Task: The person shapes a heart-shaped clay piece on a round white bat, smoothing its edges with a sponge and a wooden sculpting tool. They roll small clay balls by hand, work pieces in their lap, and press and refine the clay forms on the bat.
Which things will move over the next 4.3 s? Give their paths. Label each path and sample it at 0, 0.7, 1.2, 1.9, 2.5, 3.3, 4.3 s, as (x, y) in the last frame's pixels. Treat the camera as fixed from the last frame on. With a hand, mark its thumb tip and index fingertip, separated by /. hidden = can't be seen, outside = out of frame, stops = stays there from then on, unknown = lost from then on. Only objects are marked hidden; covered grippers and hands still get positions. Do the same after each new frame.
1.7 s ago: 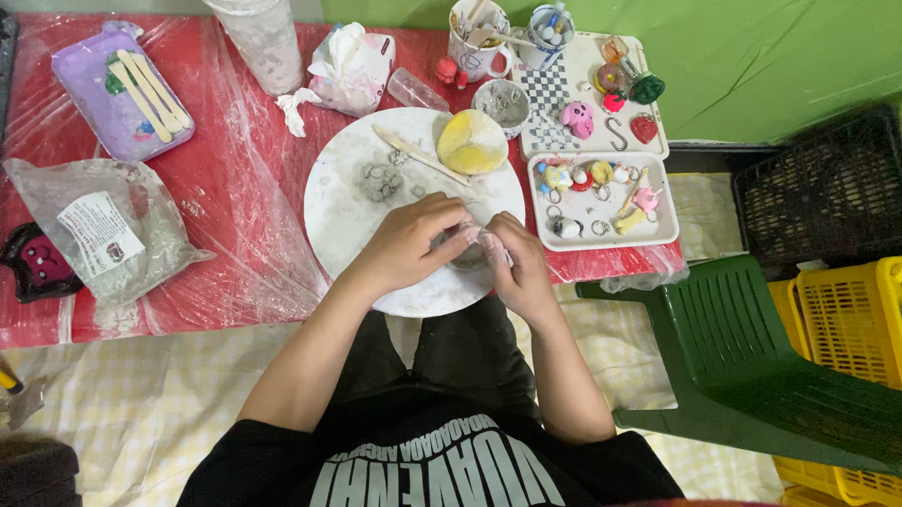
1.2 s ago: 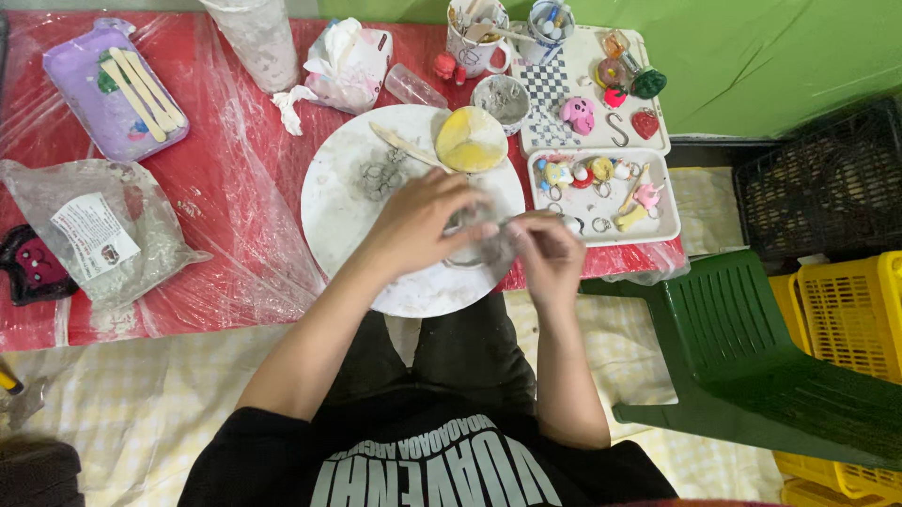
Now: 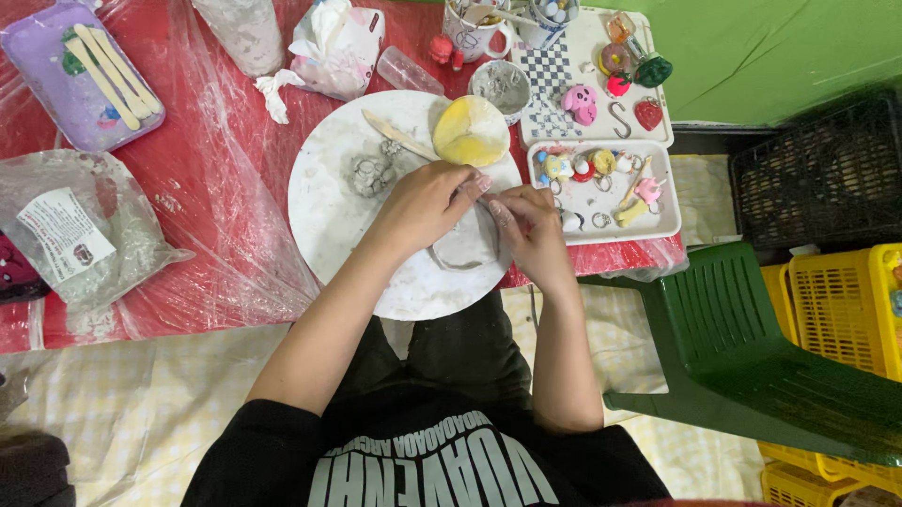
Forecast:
round yellow sponge: (471, 132) (471, 132) (471, 132) (471, 132) (491, 135) (520, 218) (521, 237)
left hand: (484, 185)/(473, 186) (483, 204)/(481, 201) (491, 188)/(471, 193) (482, 187)/(470, 190) (468, 181)/(479, 170) (494, 198)/(493, 169) (489, 194)/(490, 177)
right hand: (493, 209)/(490, 196) (495, 220)/(498, 217) (501, 215)/(501, 208) (501, 203)/(512, 181) (503, 151)/(505, 120) (511, 226)/(498, 208) (517, 242)/(512, 220)

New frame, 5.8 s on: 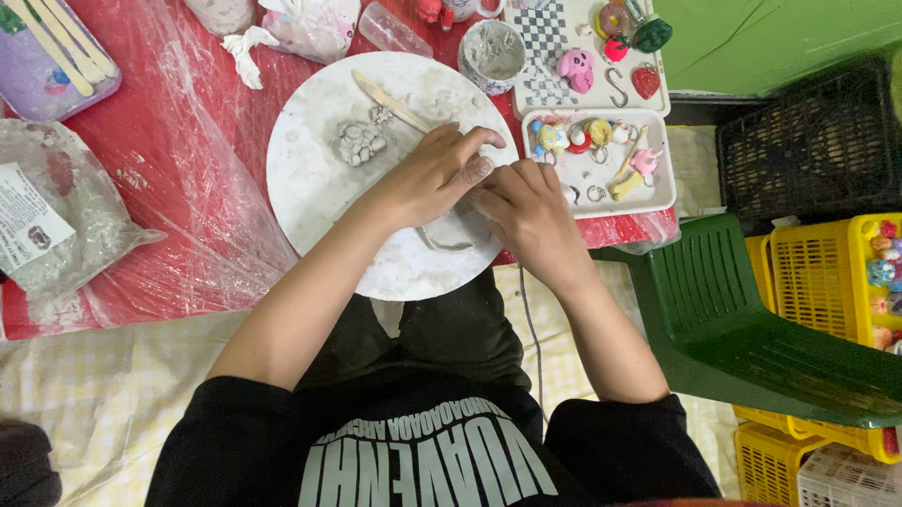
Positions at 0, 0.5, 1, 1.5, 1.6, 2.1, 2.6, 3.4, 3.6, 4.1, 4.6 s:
round yellow sponge: hidden hidden (503, 165) (477, 174) (483, 169) (512, 144) (512, 140) (455, 84) stops
left hand: (492, 163)/(497, 145) (493, 153)/(499, 127) (468, 121)/(475, 89) (476, 132)/(477, 117) (477, 134)/(477, 124) (475, 129)/(477, 124) (468, 137)/(469, 135) (468, 141)/(459, 148) (470, 139)/(461, 147) (471, 140)/(465, 148) (482, 144)/(467, 144)
right hand: (493, 223)/(481, 203) (497, 221)/(485, 204) (499, 174)/(485, 160) (503, 191)/(482, 176) (504, 193)/(482, 179) (507, 161)/(501, 136) (525, 142)/(531, 129) (475, 183)/(481, 172) (478, 183)/(478, 172) (485, 179)/(481, 171) (496, 182)/(491, 176)

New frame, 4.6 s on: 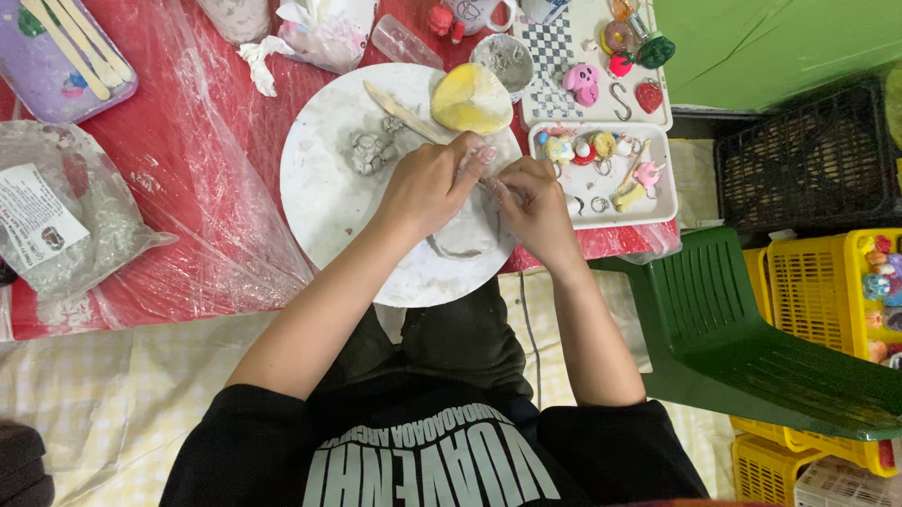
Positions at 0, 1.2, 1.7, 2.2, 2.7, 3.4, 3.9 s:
left hand: (488, 154)/(473, 153) (482, 146)/(466, 119) (479, 146)/(463, 116) (480, 146)/(467, 124) (481, 144)/(466, 127) (473, 142)/(469, 139) (478, 143)/(470, 140)
right hand: (500, 191)/(495, 185) (493, 200)/(489, 175) (492, 226)/(494, 193) (490, 224)/(496, 200) (489, 183)/(517, 181) (492, 178)/(522, 173) (491, 180)/(498, 176)

